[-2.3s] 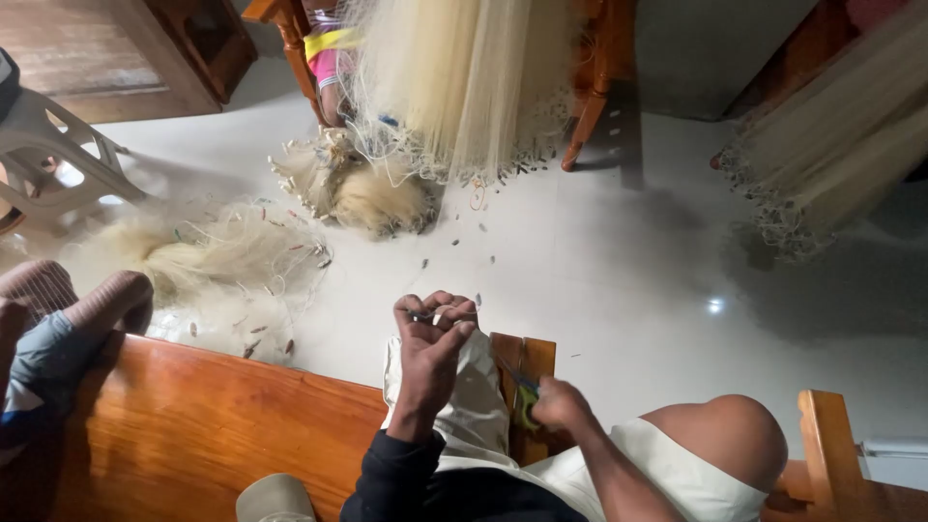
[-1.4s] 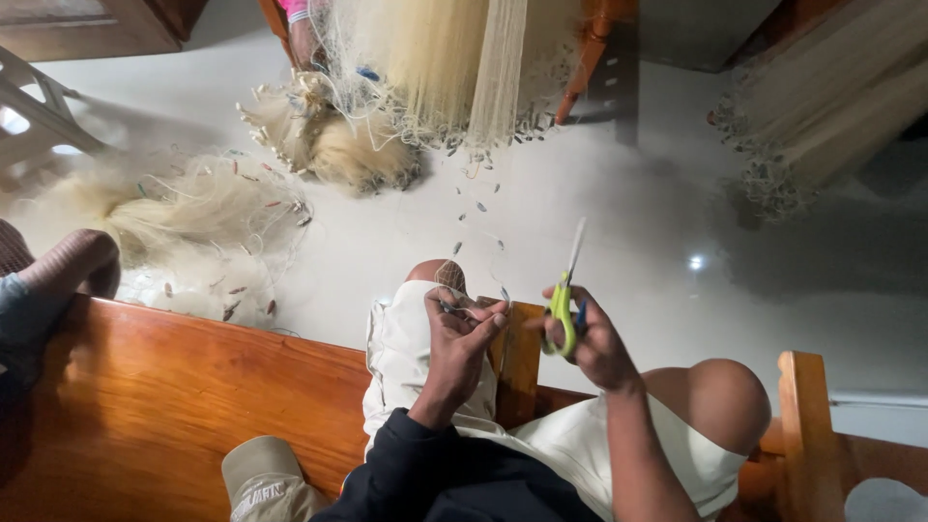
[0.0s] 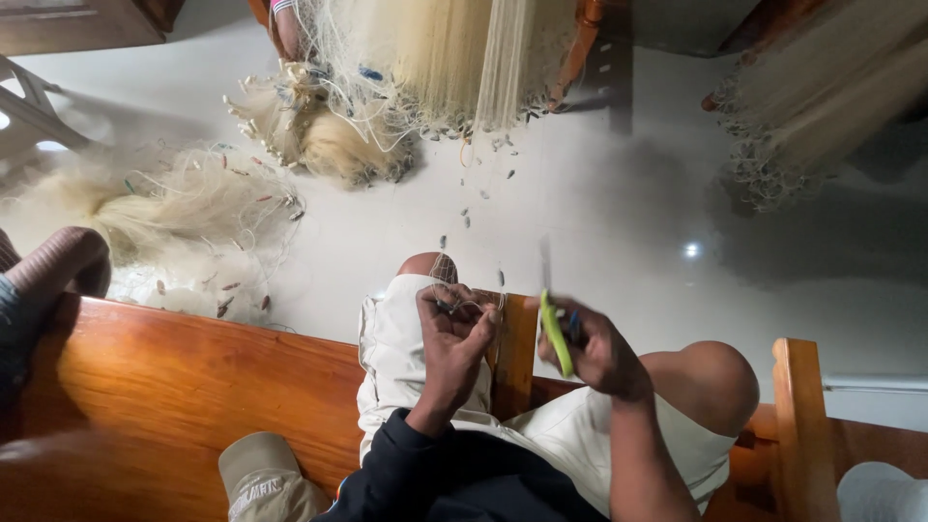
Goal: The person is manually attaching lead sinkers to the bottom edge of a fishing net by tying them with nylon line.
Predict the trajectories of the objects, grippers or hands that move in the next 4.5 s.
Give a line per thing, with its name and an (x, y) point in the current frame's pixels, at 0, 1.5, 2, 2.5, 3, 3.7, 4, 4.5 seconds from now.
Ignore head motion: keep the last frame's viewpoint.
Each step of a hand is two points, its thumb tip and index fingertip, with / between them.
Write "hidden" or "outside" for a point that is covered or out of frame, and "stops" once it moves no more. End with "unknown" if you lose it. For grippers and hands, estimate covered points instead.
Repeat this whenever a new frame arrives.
green-handled scissors: (552, 319) (548, 359) (541, 326) (519, 321) (533, 305) (536, 306) (535, 307) (521, 319)
blue netting needle: (571, 325) (590, 363) (568, 336) (545, 338) (551, 319) (556, 321) (557, 327) (549, 319)
fishing net edge with lead sinkers: (455, 258) (445, 264) (438, 259) (436, 257) (448, 262) (449, 265) (448, 266) (429, 251)
left hand: (494, 312)/(454, 300) (482, 321)/(444, 308) (455, 304)/(443, 307) (447, 306)/(428, 312) (457, 310)/(442, 305) (466, 317)/(453, 309) (468, 317)/(457, 311) (405, 296)/(406, 292)
right hand: (533, 349)/(530, 305) (557, 391)/(532, 354) (533, 356)/(524, 306) (529, 343)/(507, 296) (543, 317)/(526, 284) (543, 311)/(533, 283) (540, 313)/(529, 286) (527, 350)/(528, 326)

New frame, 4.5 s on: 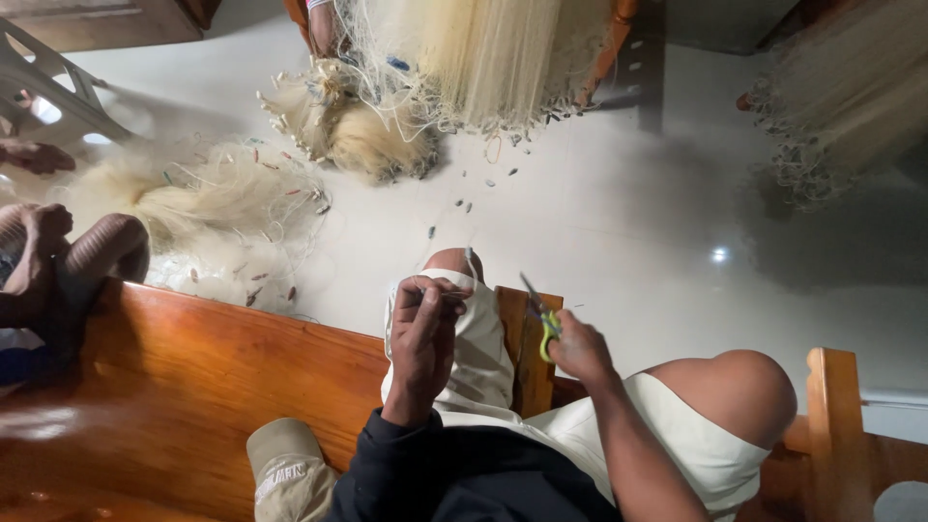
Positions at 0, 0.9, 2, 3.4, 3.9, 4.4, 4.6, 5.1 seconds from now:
green-handled scissors: (544, 318) (518, 374) stops
blue netting needle: (575, 319) (561, 304) (717, 283) (820, 323) (564, 336) (554, 313) (541, 315) (538, 323)
fishing net edge with lead sinkers: (457, 246) (487, 236) (475, 254) (469, 261) (476, 262) (453, 263) (445, 264) (451, 272)
left hand: (431, 290)/(432, 287) (500, 304)/(494, 295) (519, 325)/(489, 311) (506, 322)/(479, 312) (520, 342)/(480, 330) (467, 323)/(451, 323) (457, 327)/(432, 327) (445, 334)/(435, 338)
right hand: (549, 349)/(550, 325) (559, 313)/(543, 306) (713, 290)/(694, 287) (822, 317)/(805, 315) (529, 358)/(526, 318) (520, 314)/(516, 318) (508, 322)/(502, 323) (508, 330)/(501, 330)

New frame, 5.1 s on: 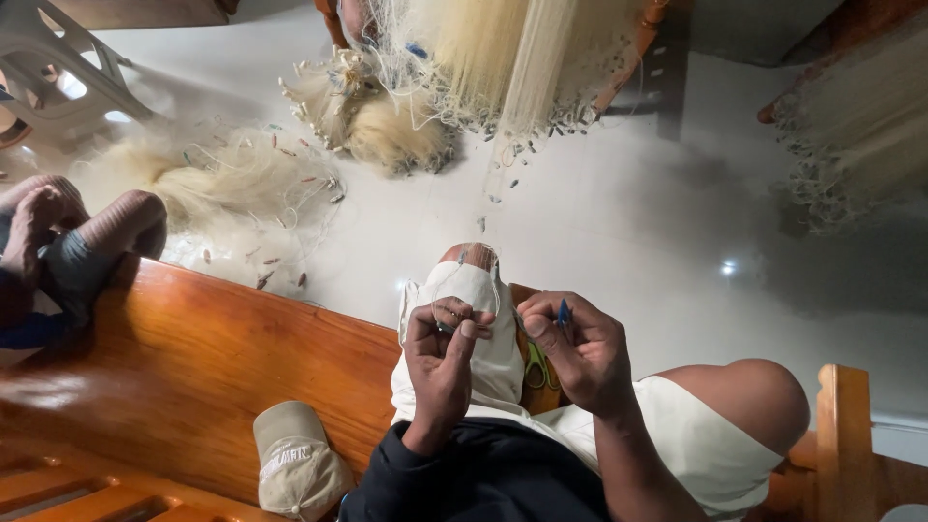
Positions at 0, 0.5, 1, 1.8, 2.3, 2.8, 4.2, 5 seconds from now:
blue netting needle: (563, 315) (553, 326) (555, 338) (561, 346) (564, 347) (566, 347) (567, 354) (526, 349)
fishing net edge with lead sinkers: (476, 261) (486, 277) (488, 279) (491, 280) (492, 280) (491, 279) (492, 282) (503, 281)
left hand: (467, 321)/(456, 325) (489, 334)/(473, 329) (498, 343)/(478, 336) (501, 351)/(481, 343) (505, 352)/(484, 346) (505, 354)/(483, 348) (503, 354)/(479, 354) (511, 355)/(487, 348)
right hand: (532, 320)/(524, 320) (524, 336)/(524, 346) (524, 343)/(525, 350) (528, 347)/(531, 352) (528, 346)/(531, 351) (529, 344)/(532, 349) (528, 353)/(529, 353) (532, 339)/(537, 338)

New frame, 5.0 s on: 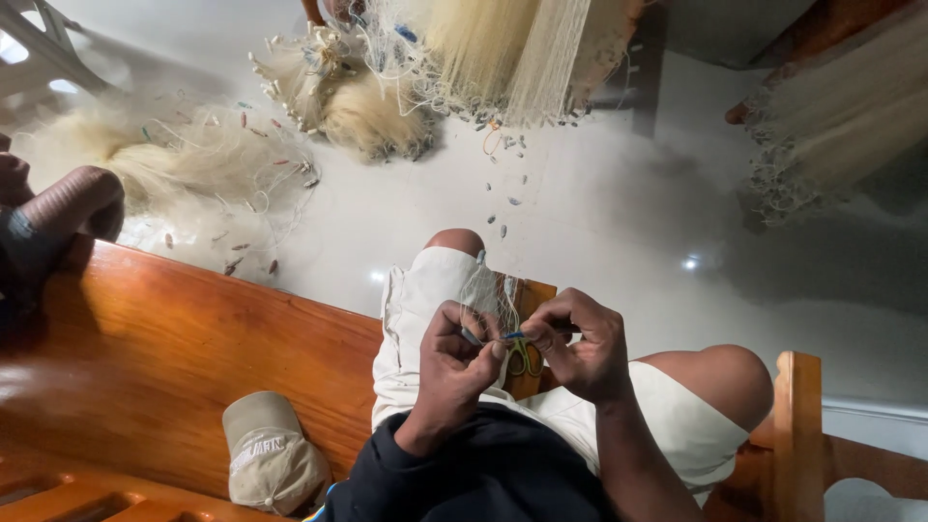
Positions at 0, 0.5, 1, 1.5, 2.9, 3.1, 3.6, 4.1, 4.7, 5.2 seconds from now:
blue netting needle: (518, 335) (504, 333) (500, 466) (496, 508) (652, 375) (561, 357) (522, 362) (542, 374) (556, 499) (498, 303)
fishing net edge with lead sinkers: (494, 267) (502, 266) (488, 259) (475, 249) (482, 254) (482, 254) (490, 257) (478, 254) (471, 254) (459, 250)
left hand: (502, 341)/(477, 334) (515, 339)/(495, 327) (496, 320)/(477, 319) (485, 307)/(464, 306) (489, 311)/(470, 309) (486, 306)/(468, 304) (495, 315)/(474, 310) (471, 305)/(459, 303) (500, 342)/(461, 312) (440, 306)/(443, 308)
right hand: (524, 325)/(528, 324) (513, 337)/(500, 323) (537, 512)/(486, 497) (522, 490)/(488, 488) (630, 379)/(593, 370) (544, 361)/(531, 351) (508, 362)/(521, 389) (524, 367)/(535, 389) (518, 497)/(501, 467) (513, 300)/(506, 284)

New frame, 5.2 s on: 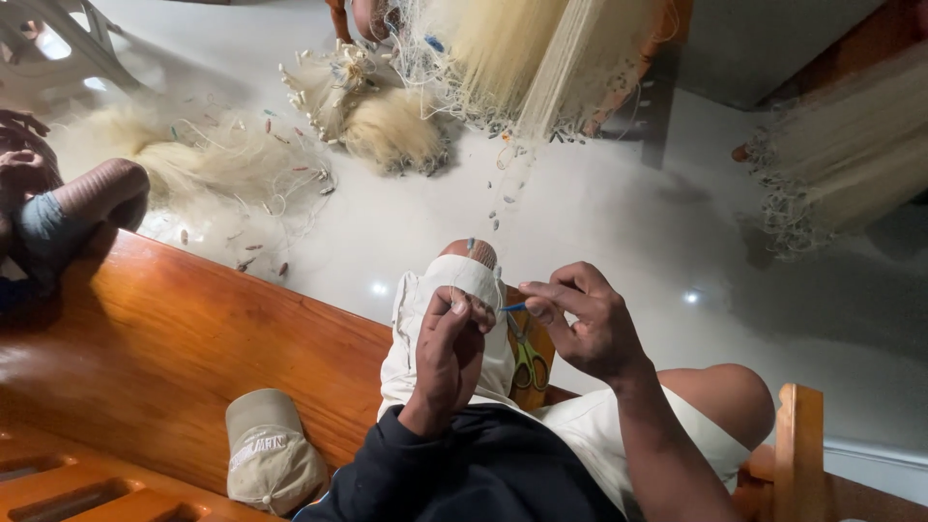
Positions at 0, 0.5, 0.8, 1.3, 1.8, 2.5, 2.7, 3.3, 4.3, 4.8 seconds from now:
blue netting needle: (518, 307) (501, 313) (482, 319) (667, 314) (590, 309) (608, 397) (554, 425) (599, 414) (515, 310) (505, 313)
left hand: (461, 307)/(463, 310) (470, 311)/(476, 313) (470, 310)/(476, 313) (461, 301)/(465, 305) (456, 301)/(458, 304) (473, 317)/(465, 320) (494, 328)/(475, 330) (478, 313)/(467, 315) (459, 306)/(461, 312) (466, 308)/(470, 313)
right hand: (532, 304)/(526, 290) (511, 299)/(513, 302) (477, 335)/(480, 300) (662, 319)/(608, 337) (570, 314)/(564, 315) (589, 393)/(591, 426) (529, 414)/(550, 444) (575, 403)/(579, 433) (529, 304)/(524, 296) (512, 299)/(511, 307)

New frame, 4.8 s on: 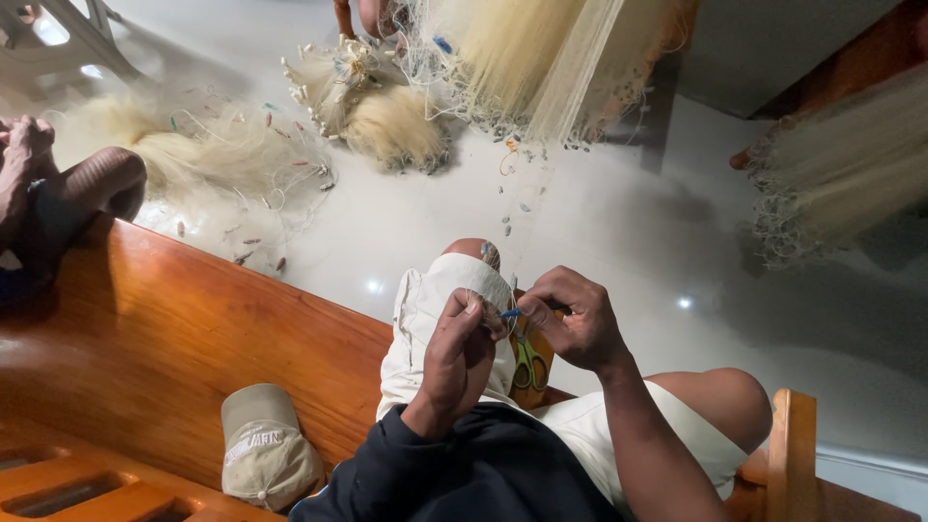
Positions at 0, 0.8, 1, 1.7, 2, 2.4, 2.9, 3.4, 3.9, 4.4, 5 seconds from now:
blue netting needle: (512, 313) (483, 322) (541, 349) (565, 338) (602, 331) (638, 387) (574, 453) (563, 441) (543, 280) (584, 296) (565, 292)
fishing net edge with lead sinkers: (496, 260) (501, 260) (498, 256) (489, 252) (488, 255) (483, 259) (482, 257) (477, 251) (494, 258) (498, 293) (504, 281)
left hand: (473, 307)/(476, 312) (477, 306)/(482, 313) (478, 301)/(479, 310) (475, 304)/(473, 314) (475, 315)/(471, 317) (458, 311)/(459, 318) (479, 309)/(457, 315) (474, 298)/(457, 304) (487, 323)/(469, 320) (459, 299)/(452, 304) (480, 310)/(475, 312)
right hand: (519, 299)/(518, 307) (491, 331)/(492, 307) (548, 373)/(545, 360) (555, 351)/(560, 333) (580, 328)/(580, 328) (601, 378)/(604, 397) (543, 440)/(576, 471) (533, 431)/(566, 461) (518, 275)/(498, 288) (549, 289)/(533, 283) (543, 292)/(524, 296)

